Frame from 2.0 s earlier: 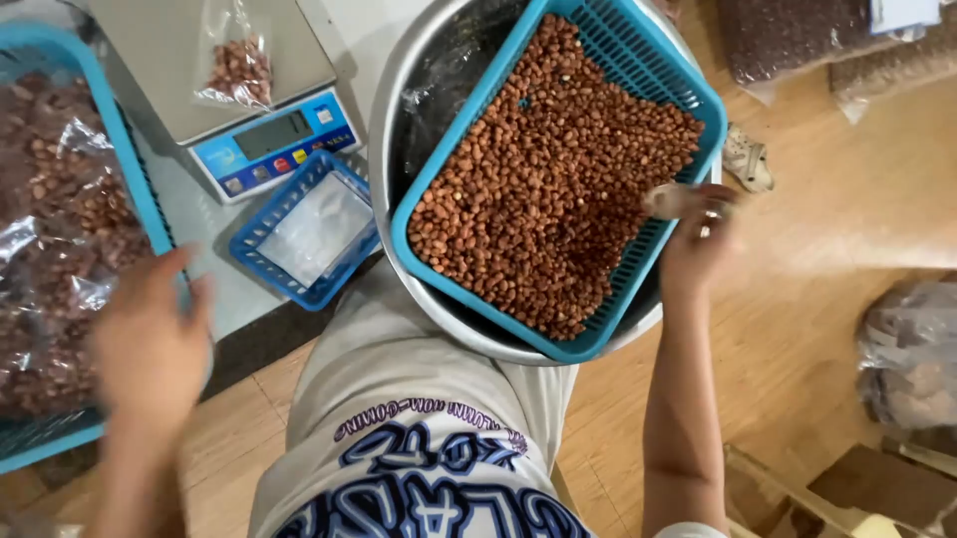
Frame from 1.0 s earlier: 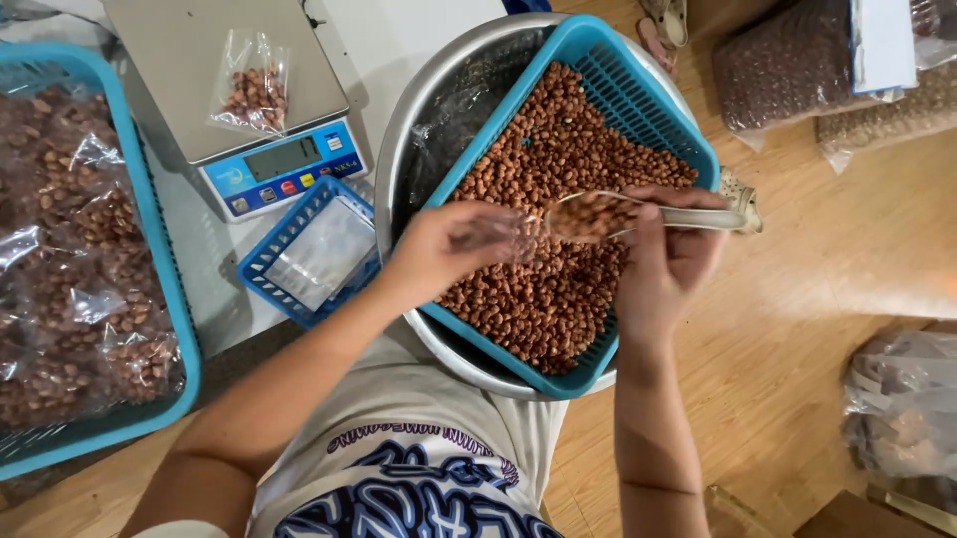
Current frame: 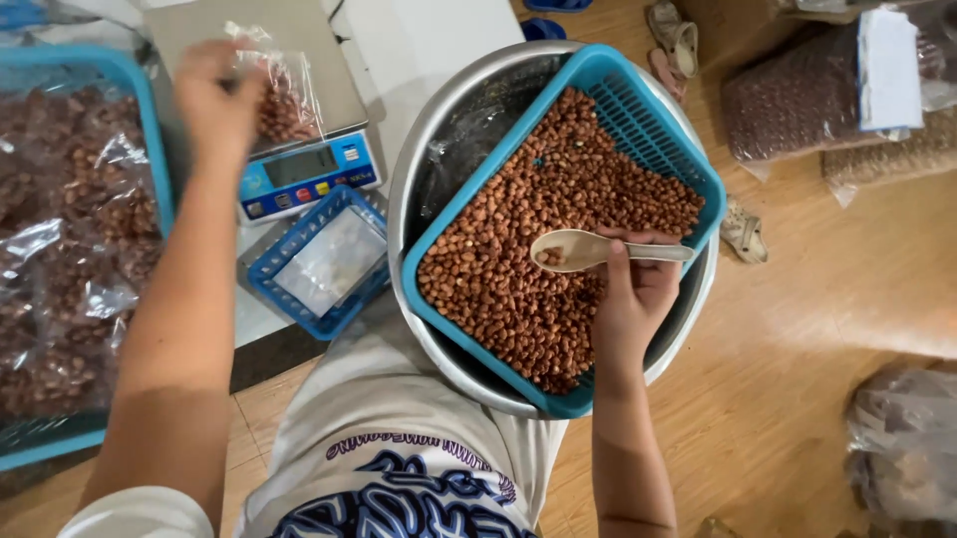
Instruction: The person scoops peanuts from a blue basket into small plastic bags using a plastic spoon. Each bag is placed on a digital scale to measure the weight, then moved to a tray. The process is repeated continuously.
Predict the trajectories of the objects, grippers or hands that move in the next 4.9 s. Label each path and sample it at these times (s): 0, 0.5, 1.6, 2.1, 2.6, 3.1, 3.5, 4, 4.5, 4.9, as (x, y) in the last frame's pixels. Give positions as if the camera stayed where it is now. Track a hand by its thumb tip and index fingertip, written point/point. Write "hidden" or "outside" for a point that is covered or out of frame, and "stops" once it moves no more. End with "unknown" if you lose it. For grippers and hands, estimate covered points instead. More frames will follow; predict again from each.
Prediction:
cream plastic spoon: (601, 250) (616, 240) (566, 281) (583, 288) (592, 304) (640, 309) (591, 292) (555, 249) (589, 246) (638, 228)
small clear peanut bag: (274, 105) (429, 236) (282, 109) stops
small clear peanut bag: (281, 90) (282, 95) hidden (459, 336) (413, 309) (38, 358) (29, 378) stops
small clear peanut bag: hidden hidden hidden hidden hidden hidden (352, 240) (354, 238) (529, 263) (518, 250)
left hand: (261, 67)/(250, 47) (444, 216)/(455, 205) unknown
right hand: (621, 242)/(632, 244) (635, 234)/(655, 233) (575, 274)/(583, 268) (597, 280)/(608, 288) (605, 301)/(622, 311) (658, 310)/(653, 315) (596, 283)/(606, 284) (564, 242)/(572, 239) (598, 242)/(600, 250) (651, 229)/(653, 240)

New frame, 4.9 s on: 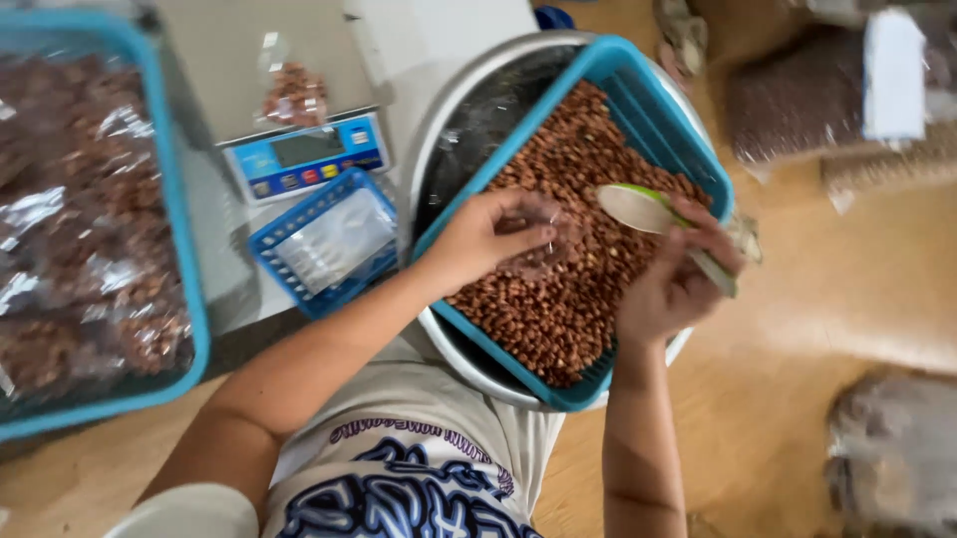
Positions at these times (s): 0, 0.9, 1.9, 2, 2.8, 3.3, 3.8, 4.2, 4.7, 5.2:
cream plastic spoon: (662, 226) (608, 285) (580, 238) (580, 255) (644, 234) (593, 246) (567, 259) (582, 264) (610, 260) (610, 286)
small clear peanut bag: (292, 90) (126, 99) hidden hidden hidden hidden hidden hidden hidden hidden
small clear peanut bag: (538, 242) (312, 88) (312, 88) (312, 88) (312, 88) (312, 88) (263, 25) (437, 276) (454, 251) (235, 90)
small clear peanut bag: hidden hidden (358, 225) (358, 224) (560, 271) (325, 93) (302, 86) (302, 86) (302, 86) (244, 105)
left hand: (554, 232)/(558, 216) (97, 65)/(77, 42) (370, 250)/(368, 244) (351, 211)/(353, 209) (573, 275)/(579, 240) (310, 67)/(325, 70) outside (434, 270)/(459, 232) (463, 230)/(478, 229) (227, 65)/(169, 20)
right hand: (676, 227)/(676, 238) (616, 277)/(624, 273) (581, 229)/(589, 234) (582, 247)/(592, 248) (668, 222)/(683, 223) (601, 237)/(611, 231) (577, 250)/(588, 247) (594, 255)/(605, 256) (625, 249)/(641, 256) (620, 283)/(634, 280)

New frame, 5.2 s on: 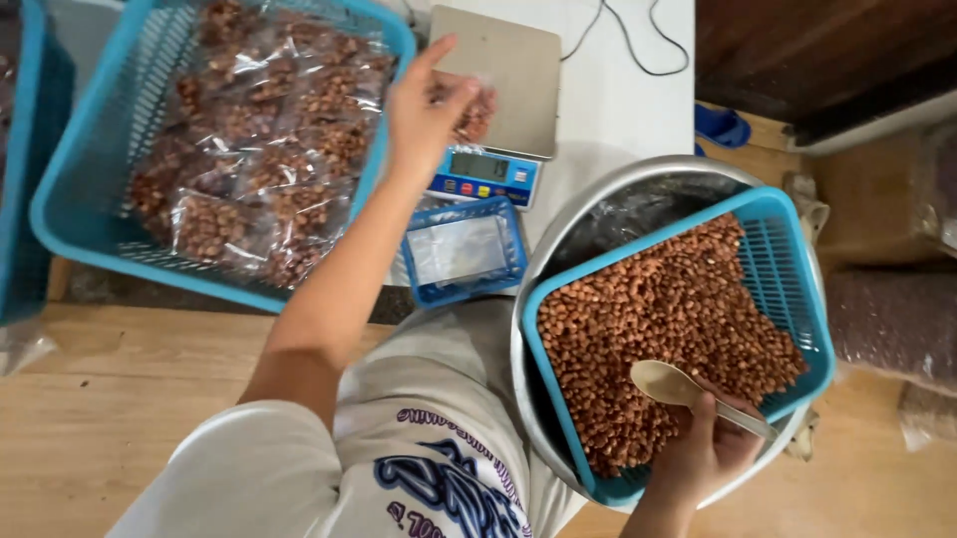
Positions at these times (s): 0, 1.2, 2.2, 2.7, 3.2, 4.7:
cream plastic spoon: (694, 396) (660, 363) (749, 348) (681, 378) (671, 340) (673, 346)
small clear peanut bag: hidden (530, 250) (710, 335) (519, 122) (544, 125) (544, 125)
small clear peanut bag: hidden hidden hidden hidden (478, 245) (692, 304)
left hand: (473, 86)/(455, 41) (491, 245)/(496, 246) (670, 328)/(670, 308) (497, 88)/(497, 70) (458, 272)/(484, 261) (670, 296)/(724, 250)
right hand: (705, 398)/(721, 402) (665, 359)/(676, 361) (763, 346)/(778, 351) (687, 375)/(701, 376) (656, 342)/(665, 336) (663, 346)/(672, 341)

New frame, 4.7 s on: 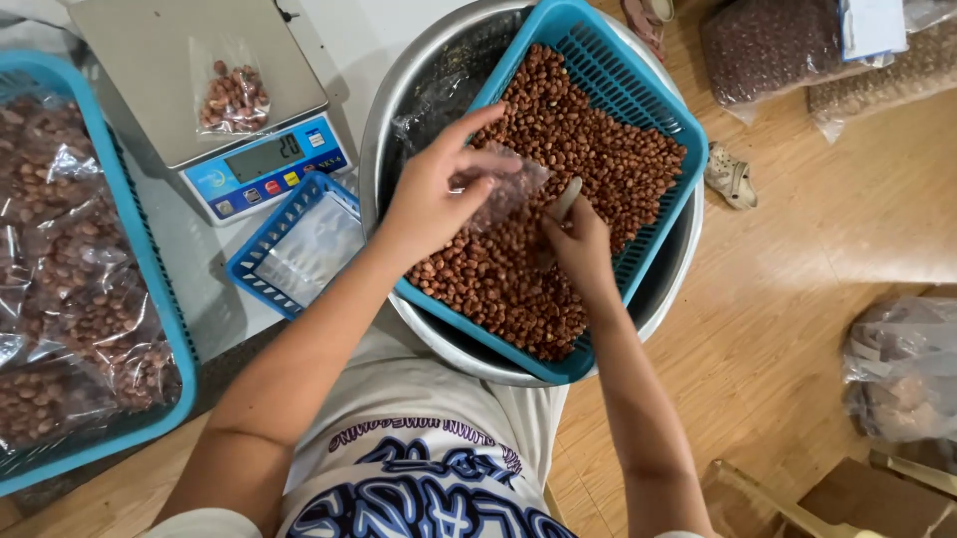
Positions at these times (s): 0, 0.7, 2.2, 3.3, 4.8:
cream plastic spoon: (559, 209) (632, 165) (566, 190) (505, 224) (523, 215)
small clear peanut bag: (232, 93) (232, 93) (302, 126) (481, 310) (232, 106)
small clear peanut bag: (505, 185) (513, 211) hidden (227, 104) (439, 252)
left hand: (491, 185)/(503, 109) (517, 208)/(517, 177) (280, 98)/(289, 91) (490, 284)/(512, 270) (418, 207)/(441, 198)
right hand: (549, 216)/(557, 205) (654, 148)/(670, 145) (568, 180)/(578, 175) (513, 211)/(523, 206) (535, 207)/(543, 208)

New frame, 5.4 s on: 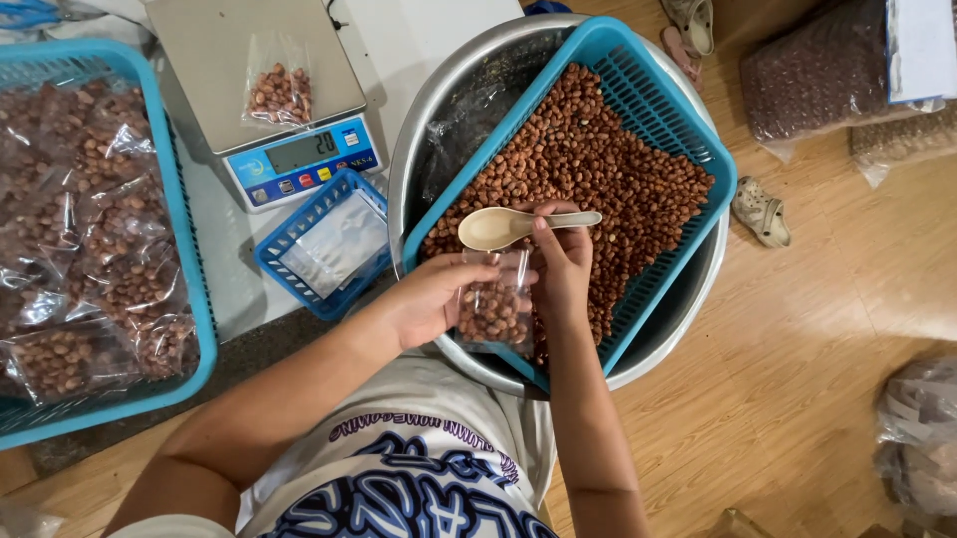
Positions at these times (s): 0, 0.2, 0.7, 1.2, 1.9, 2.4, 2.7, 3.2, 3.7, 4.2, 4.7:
cream plastic spoon: (520, 226) (521, 226) (518, 231) (528, 230) (569, 198) (554, 241) (559, 245) (592, 215) (666, 206) (607, 266) (549, 226)
small clear peanut bag: (278, 88) (278, 88) (278, 88) (278, 88) (74, 122) hidden hidden hidden hidden hidden hidden
small clear peanut bag: (495, 305) (492, 303) (487, 309) (289, 84) (88, 112) hidden hidden hidden hidden hidden hidden
small clear peanut bag: hidden hidden hidden hidden hidden (346, 220) (345, 197) (532, 229) (501, 205) (287, 95) (275, 95)
left hand: (510, 270)/(524, 257) (500, 271)/(513, 260) (502, 265)/(519, 266) (271, 64)/(274, 71) (198, 135)/(125, 128) (379, 262)/(384, 244) (340, 182)/(347, 177) (537, 250)/(536, 208) (506, 188)/(509, 186) (277, 65)/(246, 32) (369, 254)/(370, 243)
right hand: (539, 216)/(542, 214) (539, 216)/(542, 214) (535, 220)/(538, 217) (546, 222)/(548, 218) (588, 188)/(593, 183) (558, 237)/(552, 242) (565, 238)/(573, 239) (605, 202)/(611, 202) (689, 202)/(704, 202) (614, 260)/(625, 259) (562, 216)/(570, 214)

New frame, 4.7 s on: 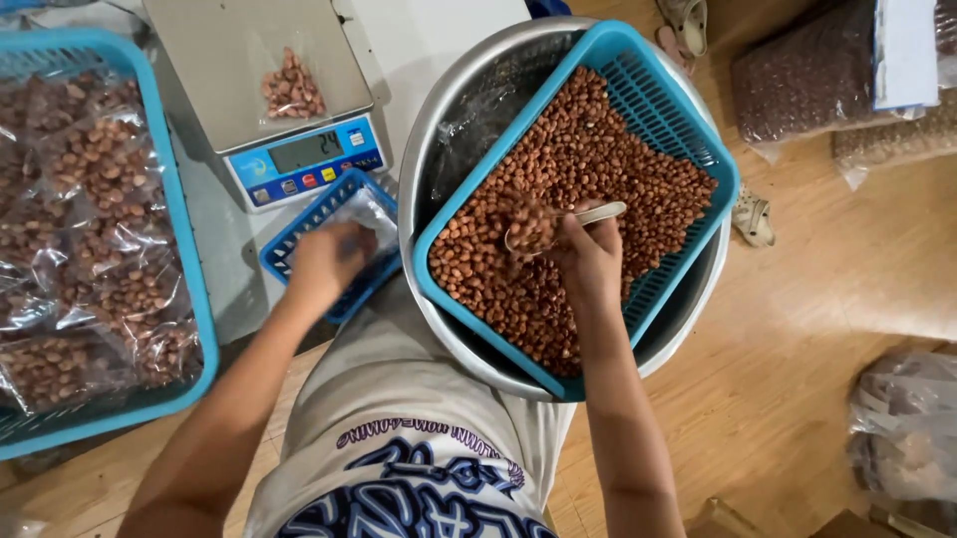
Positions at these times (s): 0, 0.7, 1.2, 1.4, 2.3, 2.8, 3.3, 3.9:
cream plastic spoon: (556, 226) (625, 214) (620, 207) (608, 216) (647, 205) (562, 246) (586, 253) (561, 262)
small clear peanut bag: (292, 85) (292, 85) (292, 85) (292, 85) (455, 295) (300, 85) (271, 79) (271, 79)
small clear peanut bag: (359, 224) (560, 237) (438, 183) (299, 81) (262, 96) (262, 96) (212, 19) (442, 315)
left hand: (371, 252)/(372, 241) (558, 242)/(559, 206) (464, 186)/(458, 160) (302, 71)/(299, 64) (453, 262)/(476, 235) (294, 65)/(309, 65) outside (450, 302)/(469, 267)
right hand: (569, 216)/(577, 214) (638, 206)/(643, 209) (644, 197)/(651, 197) (628, 205)/(639, 205) (654, 193)/(673, 207) (575, 237)/(579, 229) (600, 243)/(610, 241) (572, 249)/(580, 249)

